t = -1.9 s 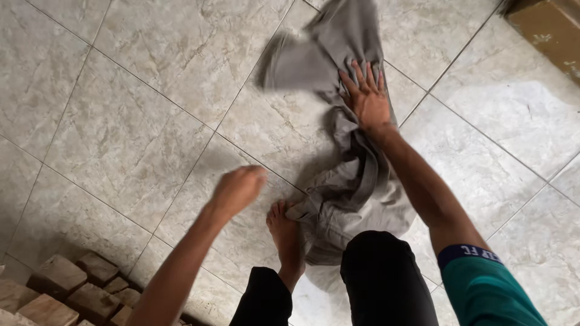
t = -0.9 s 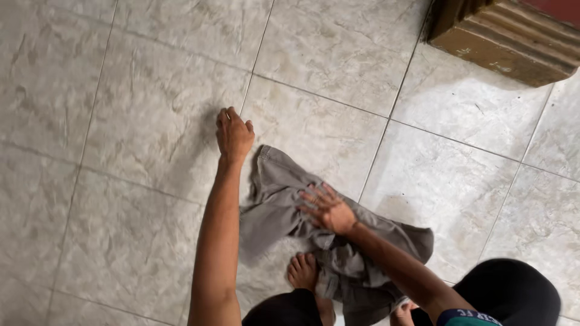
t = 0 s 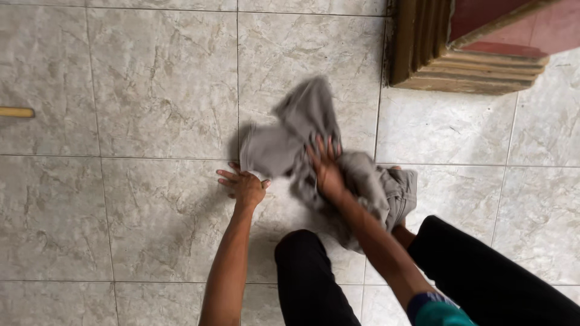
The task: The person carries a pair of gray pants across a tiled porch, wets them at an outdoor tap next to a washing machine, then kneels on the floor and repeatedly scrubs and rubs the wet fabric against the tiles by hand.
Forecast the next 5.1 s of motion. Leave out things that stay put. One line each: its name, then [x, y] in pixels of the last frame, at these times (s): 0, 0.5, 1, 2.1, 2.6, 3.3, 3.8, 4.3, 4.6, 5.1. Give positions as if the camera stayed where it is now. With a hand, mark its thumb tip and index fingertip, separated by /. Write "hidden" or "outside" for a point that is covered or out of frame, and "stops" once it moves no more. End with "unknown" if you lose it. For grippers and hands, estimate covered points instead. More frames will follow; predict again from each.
gray pants: [331, 172] [328, 104] [333, 80] [317, 116] [325, 105] [297, 70] outside [282, 32] outside outside
left hand: [270, 177]/[227, 161] [266, 190]/[227, 173] [282, 34]/outside [277, 71]/[263, 89] [215, 31]/outside [215, 24]/outside [215, 36]/outside [200, 15]/[183, 13] outside outside
right hand: [306, 167]/[301, 144] [307, 85]/[318, 57] [304, 24]/outside [276, 121]/[288, 81] [319, 79]/[330, 58] [293, 39]/[308, 13] outside [303, 17]/outside outside outside

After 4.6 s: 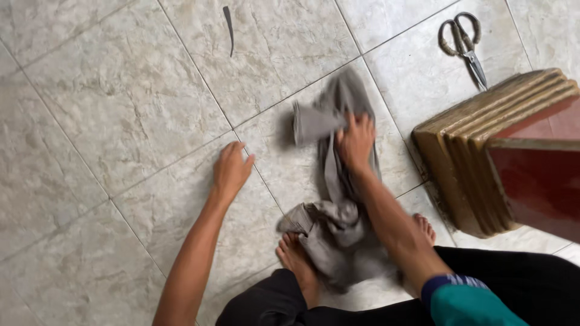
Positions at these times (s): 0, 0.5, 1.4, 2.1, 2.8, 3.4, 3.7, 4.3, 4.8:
gray pants: [343, 186] [352, 207] [325, 167] [285, 163] [297, 149] [327, 145] [309, 174] [313, 154] [310, 150]
left hand: [257, 150]/[245, 139] [259, 152]/[230, 102] [262, 151]/[232, 98] [238, 166]/[219, 121] [242, 173]/[212, 133] [245, 159]/[221, 113] [245, 158]/[220, 111] [245, 157]/[221, 111] [229, 162]/[183, 126]
right hand: [336, 122]/[343, 101] [356, 173]/[368, 160] [276, 102]/[288, 70] [240, 125]/[236, 91] [257, 87]/[257, 53] [335, 77]/[351, 45] [287, 148]/[285, 117] [291, 88]/[296, 49] [289, 77]/[290, 43]

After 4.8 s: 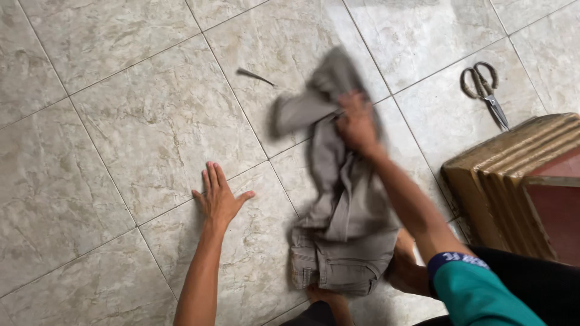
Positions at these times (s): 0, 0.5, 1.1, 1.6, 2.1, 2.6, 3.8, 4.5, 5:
gray pants: [346, 181] [291, 180] [325, 177] [315, 176] [342, 162] [304, 211] [329, 197] [330, 199] [325, 201]
left hand: [262, 191]/[220, 154] [249, 192]/[219, 159] [253, 194]/[214, 158] [254, 193]/[214, 156] [254, 194]/[214, 158] [252, 194]/[222, 170] [257, 193]/[214, 152] [257, 192]/[213, 150] [256, 191]/[209, 149]
right hand: [329, 112]/[332, 82] [213, 159]/[206, 121] [296, 116]/[300, 83] [255, 113]/[260, 76] [330, 71]/[343, 37] [261, 199]/[253, 168] [288, 162]/[293, 123] [284, 161]/[290, 122] [278, 160]/[286, 122]

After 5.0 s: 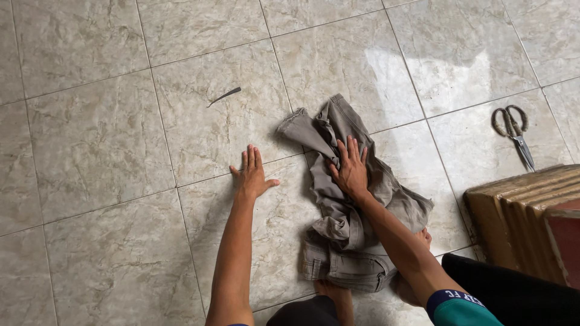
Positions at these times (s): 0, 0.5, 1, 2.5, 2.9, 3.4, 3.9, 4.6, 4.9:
gray pants: [353, 197] [353, 199] [359, 200] [342, 159] [338, 133] [341, 142] [352, 135] [337, 148] [334, 149]
left hand: [288, 181]/[257, 135] [290, 180]/[257, 132] [293, 182]/[257, 130] [278, 195]/[256, 151] [281, 198]/[256, 154] [286, 177]/[253, 154] [292, 184]/[253, 162] [296, 189]/[255, 159] [288, 180]/[255, 155]
right hand: [318, 153]/[333, 120] [311, 151]/[329, 116] [330, 153]/[341, 135] [344, 103]/[352, 69] [313, 71]/[327, 33] [329, 95]/[331, 60] [355, 70]/[367, 38] [306, 110]/[306, 69] [307, 108]/[306, 69]

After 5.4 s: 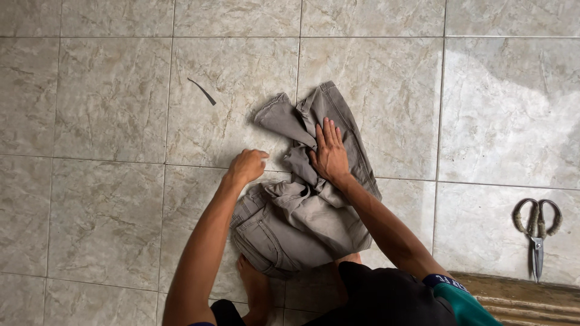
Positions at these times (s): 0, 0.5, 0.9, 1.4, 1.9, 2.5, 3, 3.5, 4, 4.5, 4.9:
gray pants: [308, 190] [341, 180] [312, 171] [326, 179] [287, 174] [286, 181] [197, 155] [220, 158] [203, 160] [183, 162] [196, 161]
left hand: [267, 162]/[270, 154] [247, 161]/[237, 133] [236, 181]/[226, 141] [221, 190]/[221, 151] [227, 200]/[234, 150] [203, 172]/[202, 148] [208, 127]/[208, 106] [186, 143]/[158, 131] [187, 187]/[164, 184] [182, 202]/[175, 234] [186, 194]/[161, 220]
right hand: [293, 137]/[305, 92] [373, 106]/[399, 81] [308, 107]/[323, 71] [346, 115]/[363, 82] [257, 118]/[279, 85] [298, 141]/[332, 115] [173, 112]/[189, 72] [204, 116]/[226, 84] [186, 135]/[193, 102] [116, 131]/[122, 94] [158, 138]/[159, 100]

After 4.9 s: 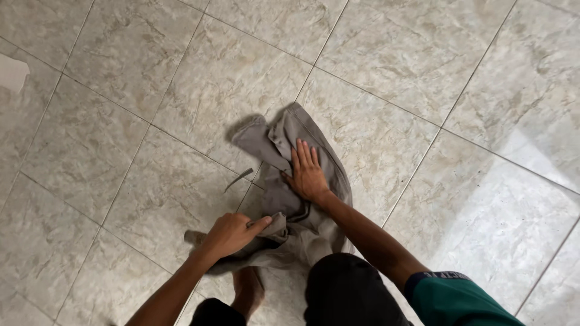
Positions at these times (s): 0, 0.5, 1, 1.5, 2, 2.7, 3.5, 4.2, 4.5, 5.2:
gray pants: [292, 201] [301, 205] [294, 199] [270, 195] [236, 188] [229, 169] [226, 169] [229, 169] [234, 166] [223, 158]
left hand: [267, 223]/[234, 238] [263, 190]/[236, 200] [265, 195]/[247, 200] [231, 198]/[208, 209] [186, 200]/[166, 220] [194, 185]/[185, 198] [235, 133]/[231, 110] [245, 124]/[240, 105] [263, 131]/[262, 118] [243, 117]/[226, 100]
right hand: [270, 167]/[286, 131] [298, 166]/[323, 134] [293, 164]/[318, 132] [287, 148]/[313, 128] [244, 144]/[265, 119] [202, 122]/[216, 88] [200, 135]/[205, 91] [201, 132]/[201, 91] [195, 129]/[195, 86] [189, 123]/[188, 85]

